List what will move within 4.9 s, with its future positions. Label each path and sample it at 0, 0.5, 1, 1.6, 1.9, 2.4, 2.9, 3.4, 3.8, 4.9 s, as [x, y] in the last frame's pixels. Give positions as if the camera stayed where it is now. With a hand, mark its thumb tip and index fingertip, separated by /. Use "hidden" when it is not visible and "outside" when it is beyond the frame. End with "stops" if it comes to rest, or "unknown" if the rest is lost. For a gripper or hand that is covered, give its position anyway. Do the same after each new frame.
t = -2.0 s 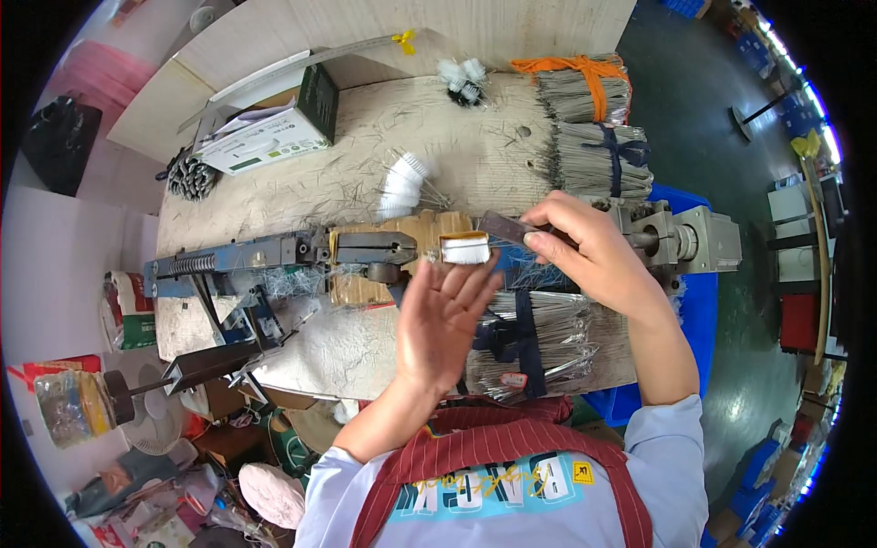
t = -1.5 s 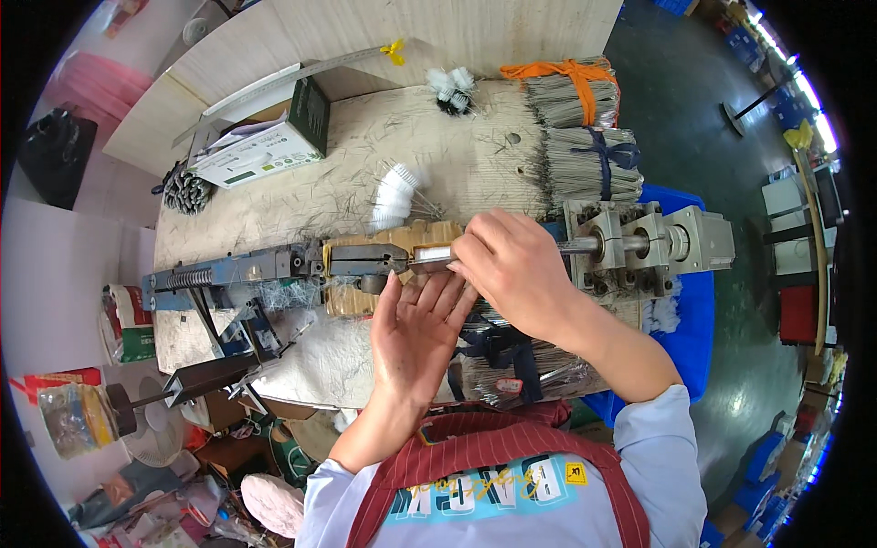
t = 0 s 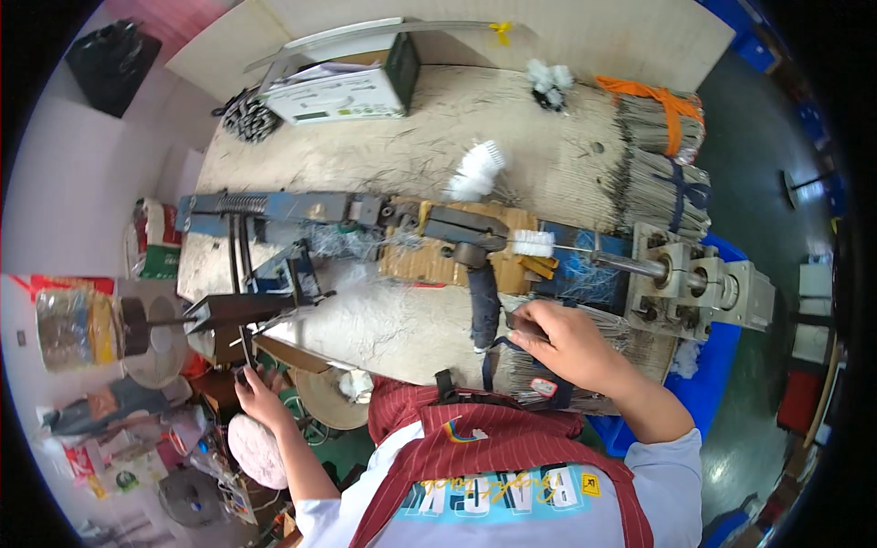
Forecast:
flat metal plate: [526, 326] [536, 365] [552, 225] [501, 166] [633, 345] [672, 365] [581, 230] [484, 232] [479, 236] [473, 262]
white bristle brush on wire: [533, 244] [533, 244] [542, 208] [488, 179] hidden hidden hidden hidden hidden hidden
thin metal wire stem: hidden hidden hidden hidden hidden [694, 361] [613, 249] hidden hidden hidden
clamp with cloth-wrapped handle: [482, 301] [500, 307] [403, 283] [419, 280] [461, 292] [461, 292] [461, 292] [461, 292] [473, 291] [491, 307]
thin metal machine lever: [248, 355] [283, 345] stops
left hand: [245, 368]/[251, 371] [376, 355]/[350, 338] [356, 294]/[367, 285] [376, 284]/[387, 283] [405, 309]/[412, 303] [552, 349]/[568, 314] [520, 251]/[512, 246] [444, 281]/[438, 272] [472, 285]/[474, 275] [505, 323]/[509, 337]
right hand: [512, 341]/[522, 319] [515, 377]/[530, 336] [580, 231]/[579, 228] [528, 176]/[528, 175] [627, 361]/[642, 357] [664, 350]/[671, 343] [606, 246]/[613, 241] [499, 247]/[508, 241] [492, 244]/[508, 239] [496, 262]/[508, 243]

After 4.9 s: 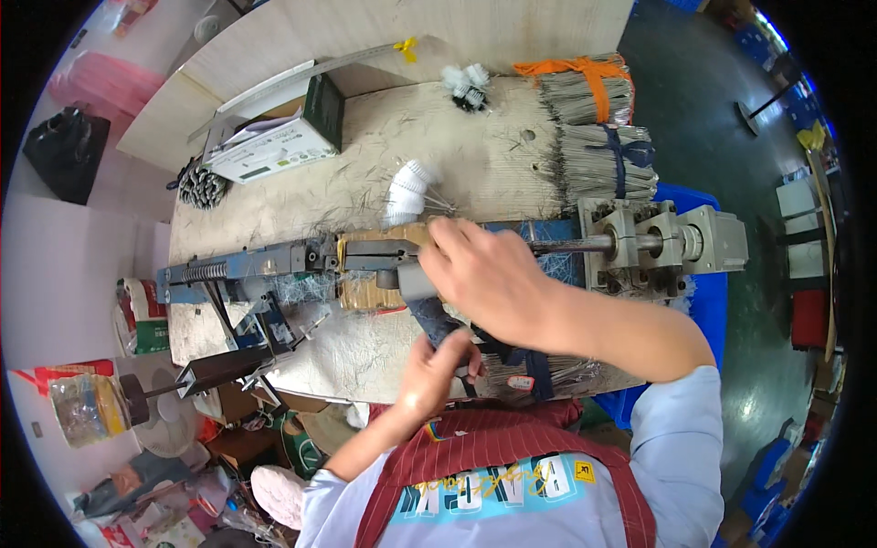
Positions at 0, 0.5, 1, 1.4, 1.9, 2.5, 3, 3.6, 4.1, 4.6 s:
flat metal plate: [417, 281] [479, 271] [502, 252] [570, 285] [500, 288] [463, 233] [480, 220] [449, 259] [484, 245] [466, 262]
tuft of white bristles: hidden hidden [313, 332] [400, 351] [472, 250] [463, 252] [468, 258] [451, 254] stops
yellow slotted bristle holder: hidden hidden [497, 264] [546, 295] [519, 276] [488, 254] [481, 254] [451, 243] stops
clamp with cloth-wrapped handle: [437, 322] [414, 311] stops
left hand: [466, 331]/[475, 342] [391, 350]/[385, 340] [317, 329]/[329, 332] [401, 353]/[414, 368] [468, 253]/[486, 271] [460, 259]/[485, 272] [433, 253]/[479, 244] [404, 263]/[457, 250] [412, 265]/[461, 252] [415, 265]/[458, 255]
right hand: [439, 276]/[446, 255] [498, 264]/[495, 249] [496, 268]/[504, 251] [548, 295]/[546, 282] [523, 280]/[514, 258] [477, 249]/[480, 234] [492, 229]/[504, 208] [481, 261]/[489, 250] [508, 262]/[501, 239] [497, 260]/[505, 251]

